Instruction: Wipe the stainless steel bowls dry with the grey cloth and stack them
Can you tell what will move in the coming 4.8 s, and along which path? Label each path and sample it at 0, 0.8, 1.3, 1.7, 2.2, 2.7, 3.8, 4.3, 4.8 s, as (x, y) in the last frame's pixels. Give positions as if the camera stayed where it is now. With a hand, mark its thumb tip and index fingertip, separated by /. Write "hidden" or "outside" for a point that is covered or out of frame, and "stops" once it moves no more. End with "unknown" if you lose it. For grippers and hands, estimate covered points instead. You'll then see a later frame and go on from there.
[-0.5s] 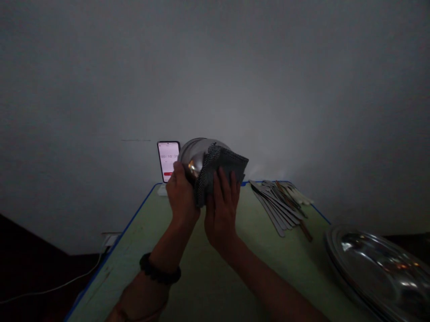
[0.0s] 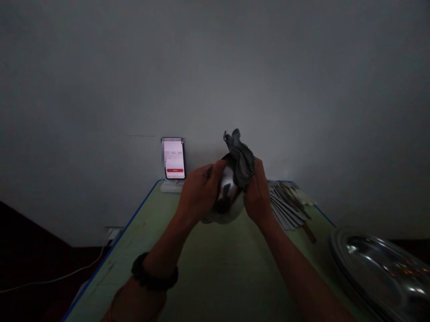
stainless steel bowl: (227, 190) (224, 175) (229, 180) (221, 171) (215, 163) (228, 179) (221, 158) (231, 168) (252, 174)
grey cloth: (241, 159) (224, 159) (251, 149) (216, 161) (248, 159) (249, 152) (261, 161) (212, 185) (236, 161)
left hand: (223, 160)/(219, 186) (202, 154)/(211, 174) (211, 153)/(209, 178) unknown
right hand: (247, 170)/(237, 156) (214, 189)/(210, 163) (254, 160)/(247, 148) (207, 194)/(211, 167) (235, 180)/(251, 157) (251, 165)/(242, 156) (256, 162)/(248, 169) (216, 196)/(203, 178) (230, 175)/(219, 156)

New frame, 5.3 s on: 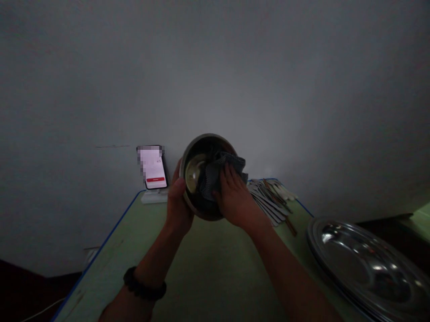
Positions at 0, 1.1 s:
stainless steel bowl: (210, 176) (222, 184)
left hand: (186, 174)/(193, 168) (194, 178)/(203, 168)

